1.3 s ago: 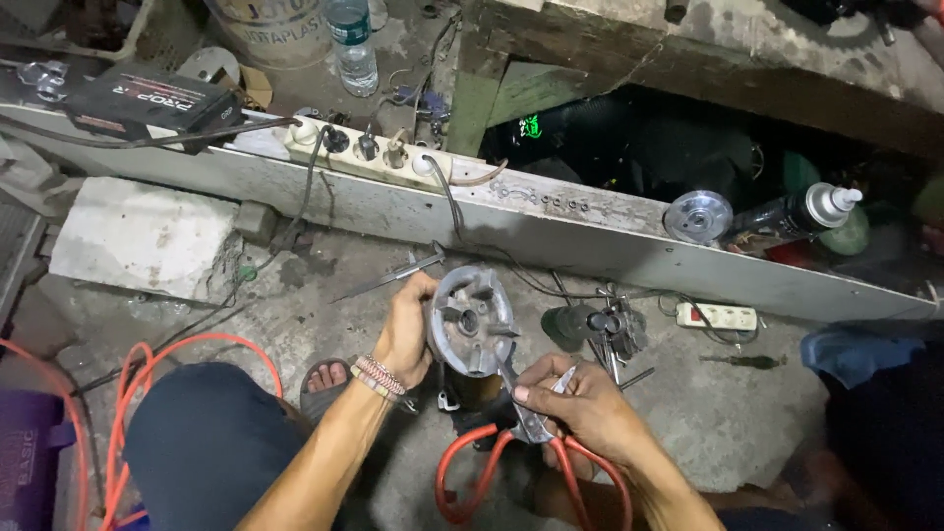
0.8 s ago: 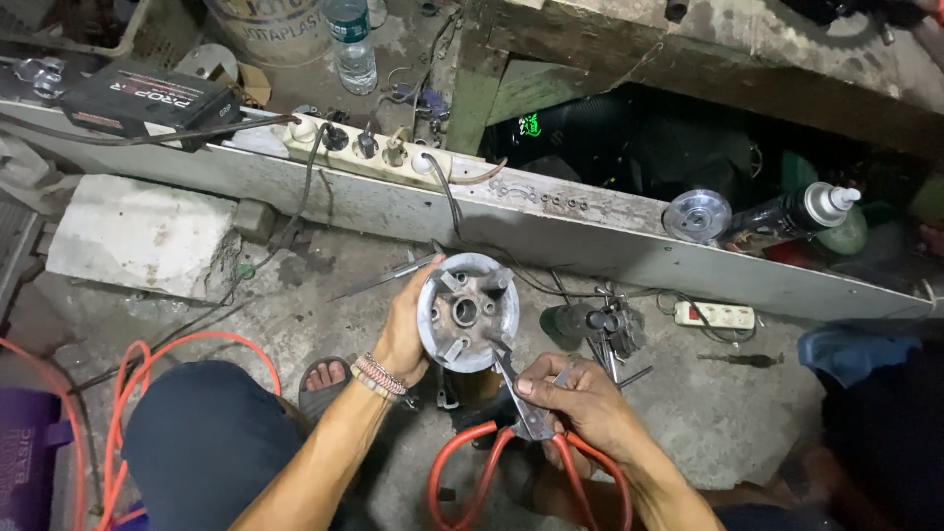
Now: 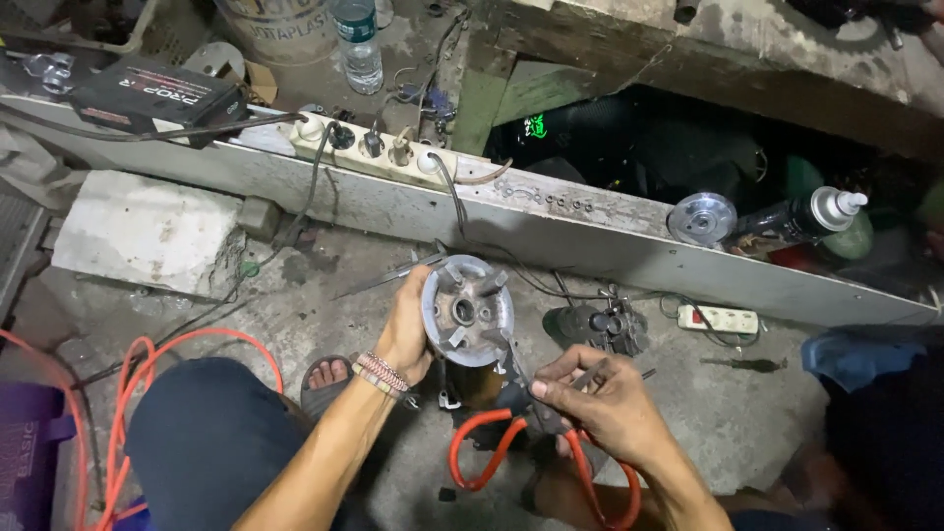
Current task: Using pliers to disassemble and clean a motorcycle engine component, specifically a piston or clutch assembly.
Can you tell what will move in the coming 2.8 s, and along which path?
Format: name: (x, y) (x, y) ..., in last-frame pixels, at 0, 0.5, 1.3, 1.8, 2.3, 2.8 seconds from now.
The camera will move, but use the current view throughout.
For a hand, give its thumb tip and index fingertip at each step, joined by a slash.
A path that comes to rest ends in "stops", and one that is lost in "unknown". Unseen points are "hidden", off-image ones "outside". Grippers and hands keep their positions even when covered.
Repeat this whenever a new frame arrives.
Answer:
red-handled scissors: (543, 414) (534, 427) (537, 424) (534, 431) (545, 418) (554, 391)
right hand: (534, 386)/(546, 389) (518, 394)/(531, 395) (522, 390)/(541, 391) (517, 396)/(540, 406) (529, 388)/(556, 389) (538, 375)/(534, 378)

